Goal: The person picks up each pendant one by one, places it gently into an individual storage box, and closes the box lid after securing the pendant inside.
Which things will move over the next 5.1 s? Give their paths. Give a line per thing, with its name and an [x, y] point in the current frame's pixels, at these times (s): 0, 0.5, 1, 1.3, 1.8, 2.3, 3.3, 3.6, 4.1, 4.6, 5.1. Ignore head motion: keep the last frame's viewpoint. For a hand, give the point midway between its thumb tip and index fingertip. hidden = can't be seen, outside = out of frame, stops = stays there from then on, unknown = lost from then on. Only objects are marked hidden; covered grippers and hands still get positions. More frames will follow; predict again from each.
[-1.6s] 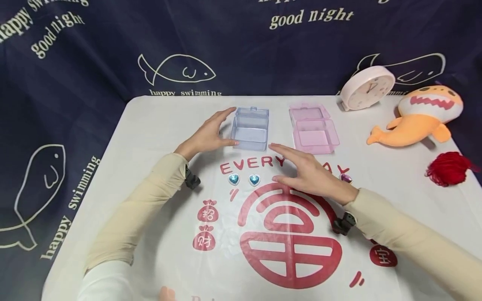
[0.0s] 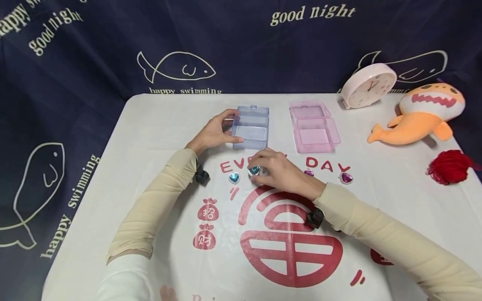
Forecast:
blue heart pendant: [255, 171] [249, 132] [245, 128] [243, 129] [243, 133] stops
blue heart pendant: [234, 177] [234, 177] [234, 177] [234, 177] [234, 177] [234, 177] [235, 181] [236, 179] [237, 175] [242, 156] [253, 125]
right hand: [254, 174] [248, 136] [244, 130] [244, 133] [246, 136] [248, 128] [238, 187] [238, 187] [237, 181] [243, 159] [254, 127]

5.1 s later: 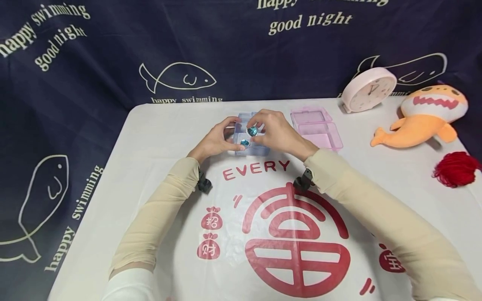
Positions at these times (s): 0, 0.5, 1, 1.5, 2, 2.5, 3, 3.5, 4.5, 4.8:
blue heart pendant: [253, 131] [255, 134] [255, 141] stops
left hand: [247, 134] [247, 134] [246, 134] [246, 134] [246, 134] [246, 130] [282, 108] [316, 130] [317, 135] [317, 135]
right hand: [254, 133] [258, 136] [260, 142] [260, 142] [261, 141] [273, 134] [313, 156] [318, 179] [317, 181] [322, 176]

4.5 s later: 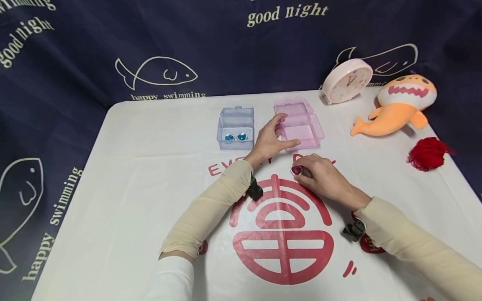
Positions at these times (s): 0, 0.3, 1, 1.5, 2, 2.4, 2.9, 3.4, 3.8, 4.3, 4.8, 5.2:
magenta heart pendant: [297, 170] [301, 166] [301, 128] [294, 127] [289, 132] stops
right hand: [300, 172] [304, 168] [305, 129] [300, 129] [295, 133] [295, 134] [301, 129] [320, 138] [331, 165] [335, 176] [335, 176] [333, 172]

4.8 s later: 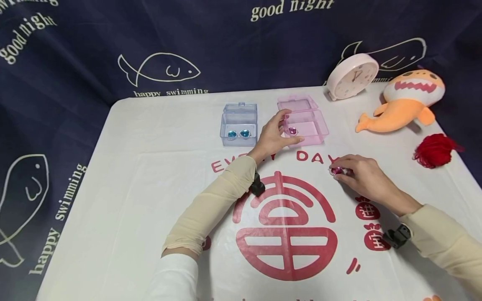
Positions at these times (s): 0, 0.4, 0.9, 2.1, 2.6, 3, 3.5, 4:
magenta heart pendant: [336, 171] [334, 166] [328, 150] [306, 127] [306, 129] stops
right hand: [339, 174] [337, 170] [331, 153] [312, 129] [312, 131] [310, 123] [315, 93] [319, 92]

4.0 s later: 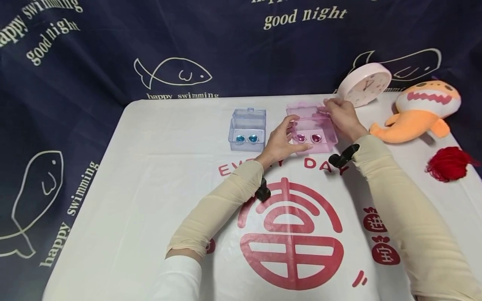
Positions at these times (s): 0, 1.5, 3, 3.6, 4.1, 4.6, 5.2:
left hand: [310, 132] [308, 133] [298, 114] [243, 122] [245, 126] stops
right hand: [329, 100] [338, 111] [330, 126] [290, 94] [270, 109] [269, 102] [267, 93]

